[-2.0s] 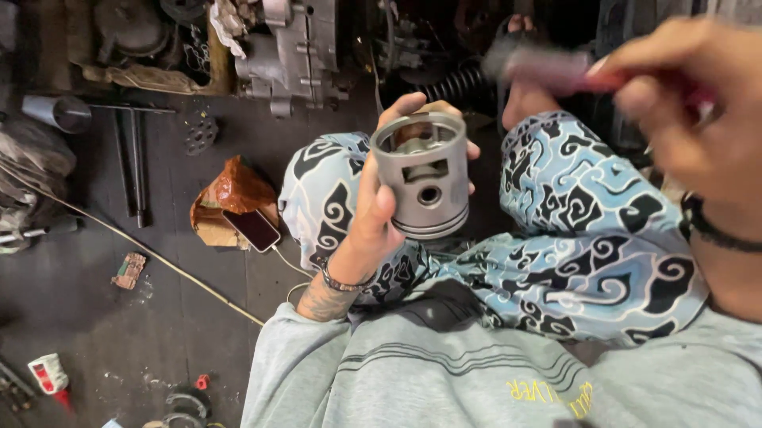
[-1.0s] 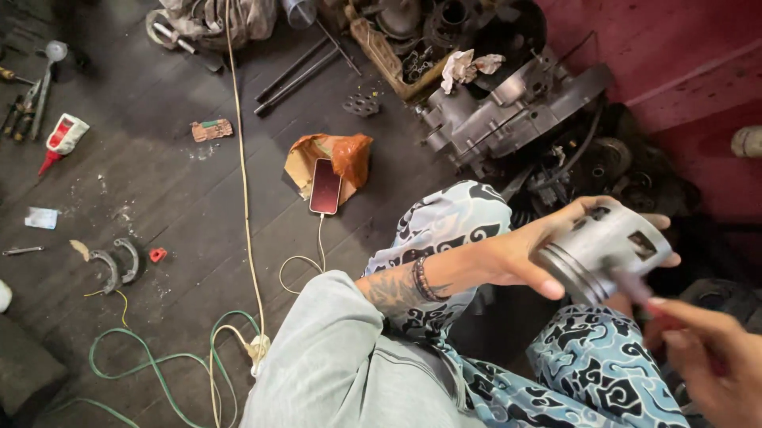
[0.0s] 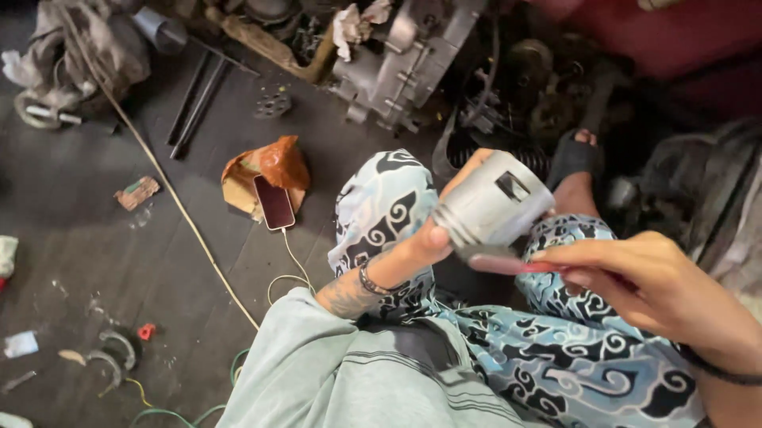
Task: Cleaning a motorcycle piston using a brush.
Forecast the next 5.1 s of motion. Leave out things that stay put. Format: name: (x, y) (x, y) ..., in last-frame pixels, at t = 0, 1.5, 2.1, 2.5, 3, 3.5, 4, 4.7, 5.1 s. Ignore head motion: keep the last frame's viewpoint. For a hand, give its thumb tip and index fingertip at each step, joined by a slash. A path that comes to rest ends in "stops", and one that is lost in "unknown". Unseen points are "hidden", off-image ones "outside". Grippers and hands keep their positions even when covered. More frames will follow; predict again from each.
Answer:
left hand: (444, 239)/(507, 167) (461, 289)/(513, 149) (483, 188)/(509, 154) (452, 233)/(512, 161) (466, 274)/(520, 160) (489, 271)/(525, 161) (521, 276)/(523, 162) (489, 264)/(521, 168) (439, 216)/(534, 181)
right hand: (580, 293)/(549, 261) (585, 266)/(572, 246) (570, 277)/(557, 270) (575, 291)/(558, 278) (595, 280)/(576, 263) (620, 260)/(601, 240) (642, 240)/(626, 214) (624, 277)/(598, 248) (623, 280)/(603, 262)

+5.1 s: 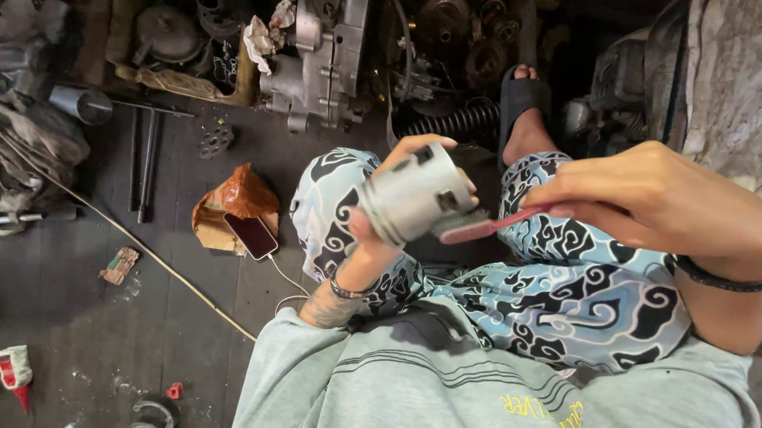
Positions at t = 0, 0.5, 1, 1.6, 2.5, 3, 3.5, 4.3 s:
left hand: (348, 216)/(447, 142) (359, 231)/(442, 145) (405, 246)/(413, 131) (384, 251)/(411, 130) (448, 268)/(409, 140) (458, 282)/(412, 140) (436, 278)/(420, 128) (415, 287)/(433, 142)
right hand: (563, 214)/(539, 202) (575, 167)/(554, 156) (583, 160)/(567, 146) (570, 197)/(550, 188) (553, 182)/(536, 165) (539, 236)/(525, 223) (554, 191)/(537, 177) (550, 224)/(535, 215)

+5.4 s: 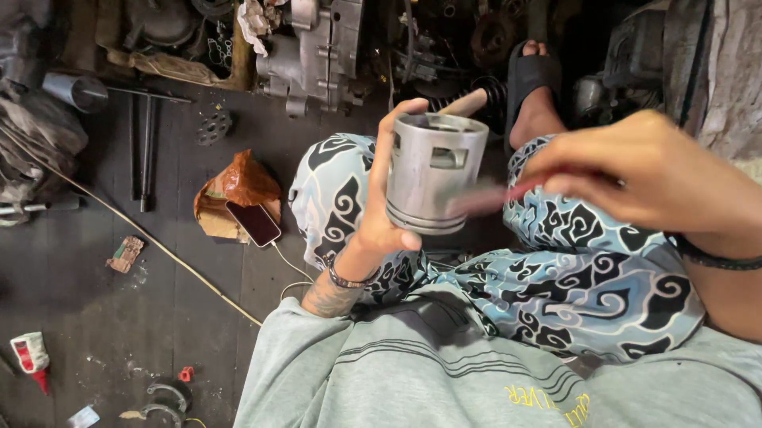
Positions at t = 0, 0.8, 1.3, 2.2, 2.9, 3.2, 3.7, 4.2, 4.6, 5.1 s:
left hand: (420, 249)/(423, 101) (398, 245)/(434, 97) (394, 236)/(431, 91) (392, 241)/(436, 95) (397, 244)/(440, 99) (460, 285)/(447, 115) (477, 261)/(424, 118) (483, 259)/(442, 126) (498, 222)/(439, 140) (498, 229)/(436, 129)
right hand: (550, 195)/(531, 179) (563, 188)/(545, 179) (562, 183)/(547, 170) (543, 201)/(545, 196) (559, 186)/(556, 179) (569, 187)/(568, 174) (567, 197)/(570, 187) (591, 173)/(589, 147) (564, 218)/(560, 199) (571, 191)/(565, 176)

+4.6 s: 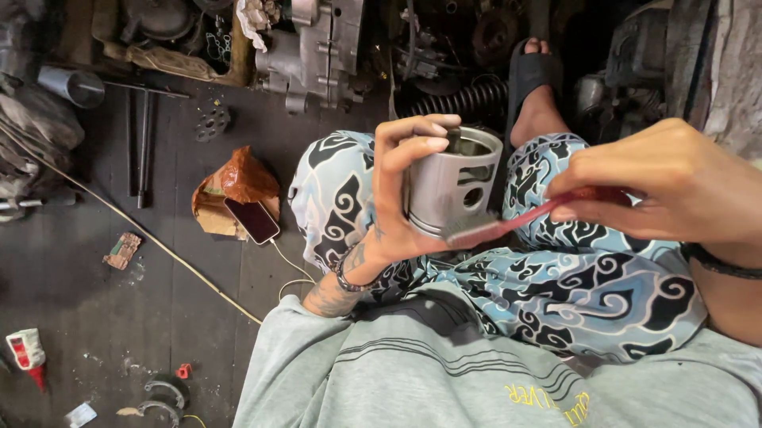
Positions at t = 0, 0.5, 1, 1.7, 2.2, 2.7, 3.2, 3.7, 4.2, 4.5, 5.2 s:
left hand: (500, 222)/(441, 139) (500, 229)/(438, 128) (437, 215)/(474, 125) (395, 145)/(471, 137) (501, 224)/(491, 133) (469, 225)/(458, 98) (425, 237)/(481, 112) (415, 229)/(488, 111) (401, 223)/(479, 160) (405, 222)/(493, 126) (397, 257)/(485, 145)
right hand: (567, 218)/(563, 199) (574, 191)/(568, 176) (544, 209)/(553, 123) (492, 203)/(498, 124) (512, 170)/(519, 114) (600, 160)/(589, 147) (565, 219)/(554, 205) (581, 185)/(575, 164) (570, 231)/(564, 211) (576, 213)/(567, 197) (575, 215)/(562, 201)

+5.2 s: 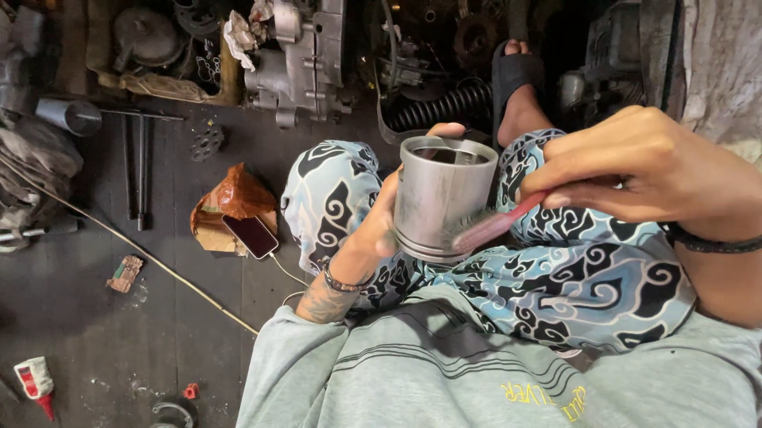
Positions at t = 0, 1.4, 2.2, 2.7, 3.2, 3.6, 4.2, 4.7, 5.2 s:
left hand: (378, 259)/(461, 146) (448, 231)/(393, 111) (448, 252)/(405, 123) (474, 218)/(404, 118) (475, 215)/(402, 118) (476, 213)/(406, 120) stops
right hand: (550, 208)/(536, 194) (550, 164)/(531, 153) (547, 185)/(528, 172) (539, 198)/(523, 178) (577, 175)/(565, 161) (562, 185)/(551, 169) (569, 181)/(554, 167) (585, 180)/(568, 161) (576, 173)/(560, 160)

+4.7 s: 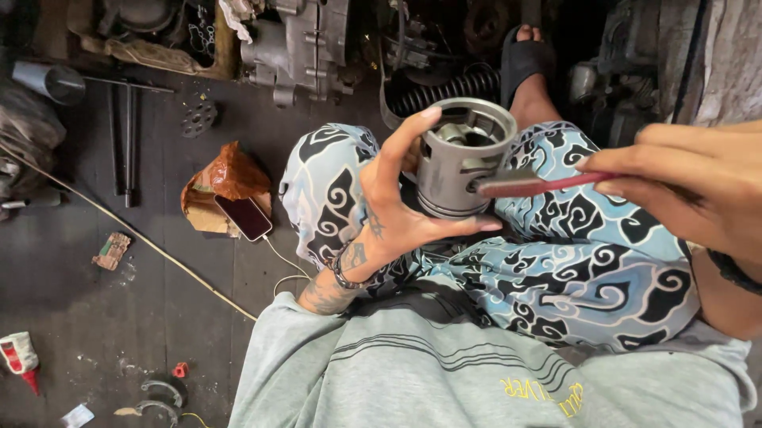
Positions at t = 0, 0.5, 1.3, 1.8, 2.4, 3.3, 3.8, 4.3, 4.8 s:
left hand: (494, 213)/(427, 113) (494, 211)/(425, 107) (493, 213)/(427, 110) (495, 220)/(433, 116) (492, 196)/(437, 111) (499, 185)/(461, 117) (489, 216)/(427, 132) (483, 193)/(423, 151) (482, 201)/(426, 137)
right hand: (605, 180)/(589, 160) (596, 173)/(581, 158) (588, 184)/(575, 166) (597, 181)/(581, 167) (567, 198)/(547, 184) (566, 201)/(551, 180) (602, 195)/(580, 166) (593, 189)/(591, 171) (586, 193)/(584, 180)

